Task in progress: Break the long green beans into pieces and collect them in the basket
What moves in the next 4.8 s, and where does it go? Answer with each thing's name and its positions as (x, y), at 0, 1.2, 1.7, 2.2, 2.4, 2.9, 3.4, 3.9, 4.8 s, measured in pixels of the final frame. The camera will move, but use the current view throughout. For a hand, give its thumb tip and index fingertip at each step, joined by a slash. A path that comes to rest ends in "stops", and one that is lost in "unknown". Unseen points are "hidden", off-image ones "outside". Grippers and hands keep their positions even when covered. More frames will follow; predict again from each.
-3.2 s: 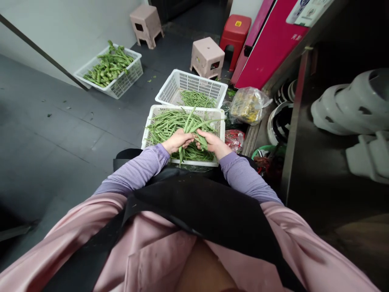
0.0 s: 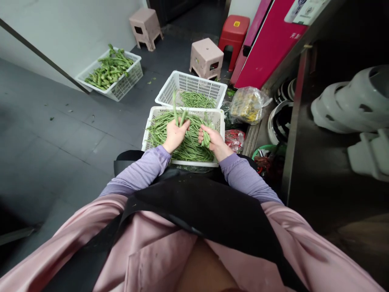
bunch of long green beans: (179, 121) (175, 135) (176, 130) (183, 132) (185, 132) (164, 129) (167, 121) (172, 124) (186, 134)
handful of green bean pieces: (206, 140) (206, 121) hidden hidden hidden hidden hidden hidden hidden
left hand: (190, 120)/(186, 125) (179, 120)/(177, 132) (185, 130)/(185, 133) (191, 138)/(192, 141) (190, 137)/(187, 142) (177, 121)/(173, 125) (175, 120)/(170, 124) (183, 126)/(175, 130) (189, 137)/(185, 140)
right hand: (199, 121)/(203, 129) (201, 107)/(202, 108) (181, 115)/(185, 120) (201, 126)/(203, 135) (190, 133)/(196, 137) (194, 145)/(193, 142) (182, 144)/(188, 151) (188, 134)/(190, 142) (184, 133)/(188, 142)

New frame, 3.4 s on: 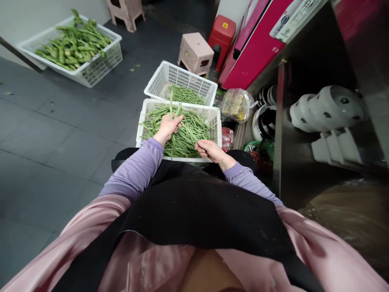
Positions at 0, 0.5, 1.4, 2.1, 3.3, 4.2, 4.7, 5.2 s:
bunch of long green beans: (174, 116) (182, 119) (193, 131) (195, 129) (173, 115) (192, 130) (191, 130) (194, 129)
handful of green bean pieces: hidden hidden hidden hidden (216, 147) (212, 147) (209, 146) (214, 137)
left hand: (183, 116)/(178, 119) (193, 123)/(184, 126) (197, 134)/(193, 136) (200, 134)/(194, 140) (187, 117)/(181, 124) (200, 138)/(192, 138) (200, 138)/(194, 142) (196, 134)/(188, 138)
right hand: (194, 141)/(199, 148) (195, 131)/(197, 139) (191, 130)/(196, 139) (201, 122)/(206, 127) (209, 131)/(212, 137) unknown

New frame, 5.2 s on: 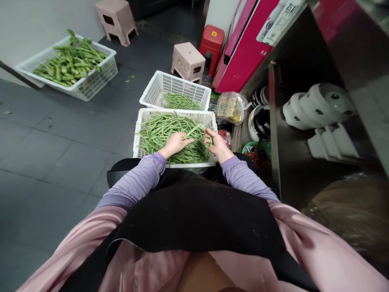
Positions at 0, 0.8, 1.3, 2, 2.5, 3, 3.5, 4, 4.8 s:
bunch of long green beans: (190, 135) (193, 139) (194, 151) (192, 143) (196, 146) (197, 144) (208, 152) hidden hidden
handful of green bean pieces: (210, 141) (215, 144) (208, 156) (212, 157) (210, 157) (212, 157) (213, 152) (209, 161) (239, 129)
left hand: (192, 139)/(185, 143) (190, 140)/(184, 142) (189, 150)/(190, 149) (182, 127)/(183, 134) (195, 135)/(190, 140) (196, 135)/(192, 144) (207, 153)/(205, 157) (198, 155)/(191, 160) (206, 154)/(205, 157)
right hand: (201, 129)/(205, 131) (206, 129)/(212, 135) (192, 148)/(197, 153) (202, 146)/(207, 150) (197, 146)/(200, 153) (201, 144)/(207, 150) (206, 141)/(209, 146) (204, 161)/(206, 164) (237, 117)/(237, 125)

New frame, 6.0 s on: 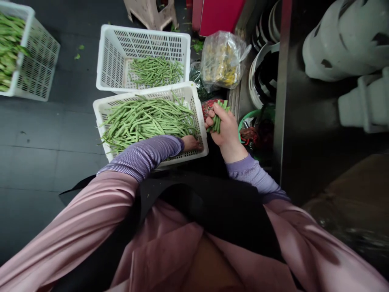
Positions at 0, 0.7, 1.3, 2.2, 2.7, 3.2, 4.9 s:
handful of green bean pieces: (218, 118) (188, 131) (178, 168) (175, 158) (171, 160) (185, 146) hidden
bunch of long green beans: hidden (139, 120) (107, 139) (119, 141) (139, 147) (137, 153) (124, 134)
left hand: (194, 145)/(201, 149) (154, 118)/(144, 115) (117, 131)/(115, 136) (131, 134)/(130, 139) (148, 143)/(144, 146) (152, 151)/(148, 152) (139, 133)/(136, 135)
right hand: (213, 100)/(212, 110) (174, 135)/(184, 131) (161, 166)/(171, 161) (159, 146)/(169, 150) (158, 149)/(156, 156) (171, 130)/(177, 138) (136, 126)/(137, 121)

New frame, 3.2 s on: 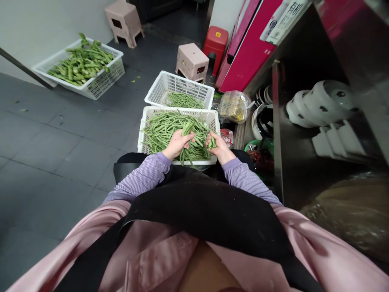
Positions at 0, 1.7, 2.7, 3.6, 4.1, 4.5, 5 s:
bunch of long green beans: (185, 135) (178, 123) (183, 125) (187, 131) (171, 118) (169, 117) (190, 133)
left hand: (197, 135)/(192, 136) (183, 127)/(181, 127) (181, 130)/(183, 127) (182, 135)/(193, 127) (179, 115)/(180, 120) (177, 118)/(174, 120) (191, 136)/(187, 138)
right hand: (204, 130)/(208, 136) (193, 117)/(193, 115) (192, 127)/(199, 133) (193, 131)/(199, 136) (193, 141)/(192, 142) (190, 134)/(193, 141) (196, 129)/(199, 134)

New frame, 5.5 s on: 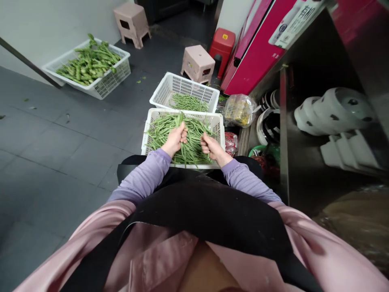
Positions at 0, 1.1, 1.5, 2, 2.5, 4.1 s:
bunch of long green beans: (180, 124) (162, 117) (161, 128) (175, 151) (182, 131) (201, 143)
handful of green bean pieces: hidden hidden hidden (238, 144) (215, 157) (213, 157)
left hand: (187, 117)/(185, 129) (169, 109)/(171, 118) (165, 121)/(167, 127) (181, 145)/(180, 148) (193, 130)/(189, 136) (207, 143)/(204, 148)
right hand: (197, 131)/(202, 140) (194, 147)/(202, 152) (199, 146)/(202, 152) (234, 129)/(234, 136) (203, 147)/(206, 156) (202, 142)/(203, 148)

